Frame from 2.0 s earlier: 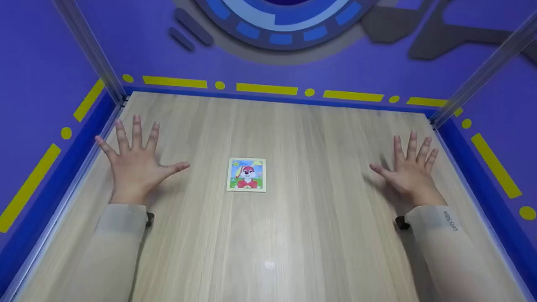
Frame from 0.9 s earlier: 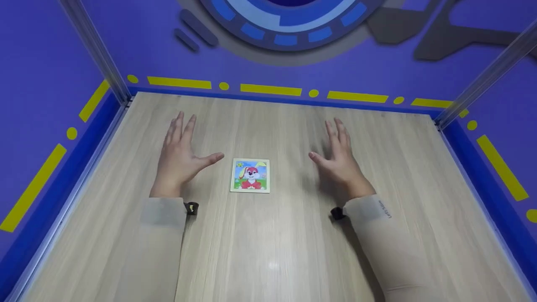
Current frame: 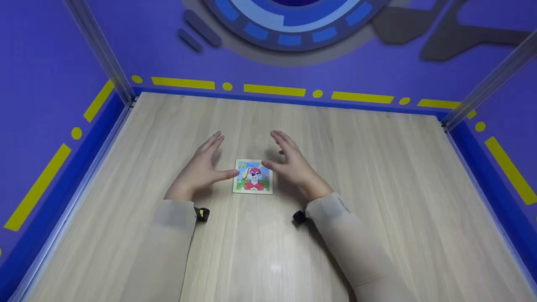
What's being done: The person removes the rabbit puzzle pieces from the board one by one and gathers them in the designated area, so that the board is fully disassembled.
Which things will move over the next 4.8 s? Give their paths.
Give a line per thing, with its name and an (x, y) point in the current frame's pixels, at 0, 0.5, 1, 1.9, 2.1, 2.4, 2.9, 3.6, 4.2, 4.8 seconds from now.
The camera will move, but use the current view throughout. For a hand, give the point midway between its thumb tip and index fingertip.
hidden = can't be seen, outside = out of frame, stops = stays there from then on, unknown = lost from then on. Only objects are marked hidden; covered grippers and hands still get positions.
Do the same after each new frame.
blue puzzle piece with green-yellow logo: (243, 166) (243, 166) (243, 166) (244, 167) (244, 167) (243, 167) (243, 165) (243, 165) (245, 164) (270, 151)
left hand: (234, 157) (243, 170) (245, 180) stops
right hand: (270, 149) (252, 164) (250, 172) (249, 174) (249, 174) (248, 172) (248, 170) (249, 169) (252, 168) (276, 153)

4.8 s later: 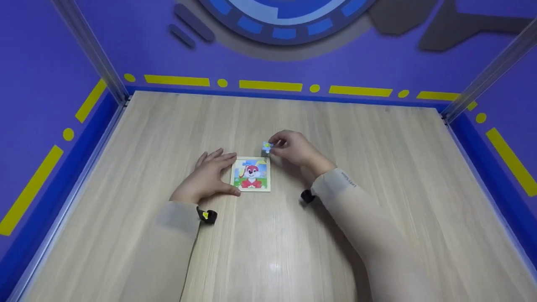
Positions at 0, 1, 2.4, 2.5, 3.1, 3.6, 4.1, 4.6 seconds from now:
blue puzzle piece with green-yellow logo: (267, 148) (291, 142) stops
blue and red puzzle piece: (251, 164) (251, 164) (251, 164) (251, 163) (251, 164) (250, 163) (259, 155) (288, 146)
right hand: (273, 150) (298, 142) (249, 168) (249, 168) (253, 166) (252, 167) (261, 158) (289, 149)

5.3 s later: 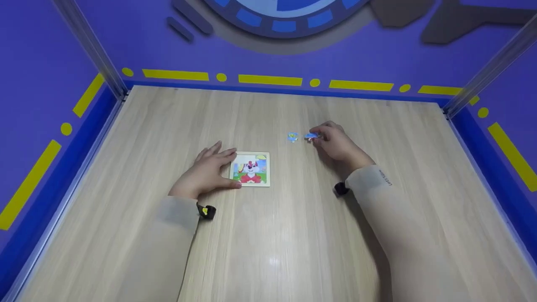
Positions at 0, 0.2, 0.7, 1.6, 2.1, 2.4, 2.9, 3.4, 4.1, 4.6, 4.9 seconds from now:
right hand: (315, 139) (315, 139) (315, 138) (288, 135) (265, 153) (260, 162) (261, 169) (261, 169) (263, 163) stops

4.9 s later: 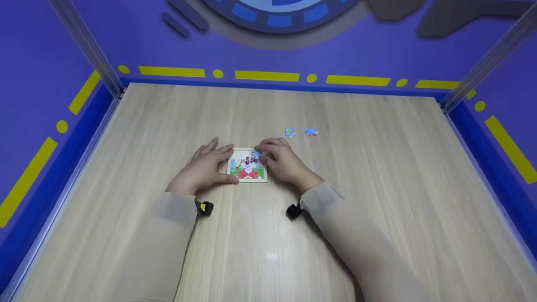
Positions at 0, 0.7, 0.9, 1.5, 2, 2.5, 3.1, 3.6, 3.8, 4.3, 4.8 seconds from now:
blue puzzle piece with yellow corner: (256, 154) (286, 136) (301, 134) (325, 130) stops
right hand: (260, 155) (290, 138) (305, 136) (330, 132) (333, 134) (333, 133) (325, 128) (280, 139) (262, 144) (245, 159) (244, 167)

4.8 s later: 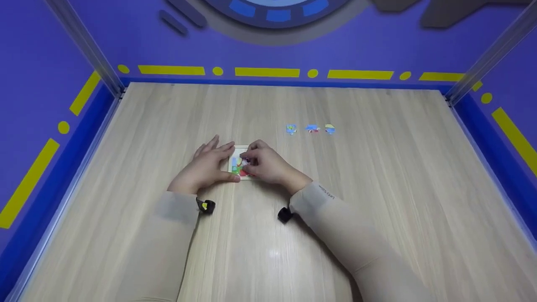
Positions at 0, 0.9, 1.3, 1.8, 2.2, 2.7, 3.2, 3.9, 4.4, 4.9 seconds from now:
blue puzzle piece with yellow rabbit ear: (237, 162) (237, 161) (238, 161) (238, 159) (242, 153) (265, 147) (284, 142) (292, 147) stops
right hand: (246, 165) (245, 164) (246, 163) (247, 160) (250, 156) (274, 151) (293, 146) (300, 150) (300, 150) (292, 146)

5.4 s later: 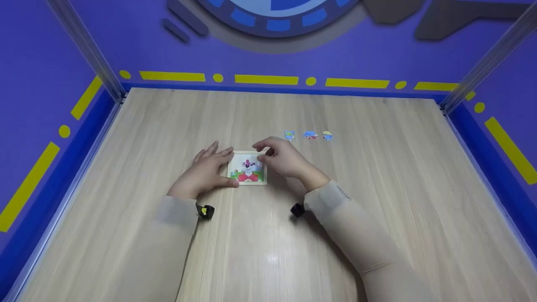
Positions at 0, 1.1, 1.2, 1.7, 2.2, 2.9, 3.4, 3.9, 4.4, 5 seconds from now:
white rabbit face puzzle piece: (248, 166) (248, 165) (248, 165) (249, 164) (249, 163) (254, 159) (279, 154) (306, 150) (312, 153) (313, 153)
right hand: (259, 156) (251, 169) (251, 168) (252, 168) (251, 167) (257, 162) (284, 156) (310, 153) (317, 156) (317, 156)

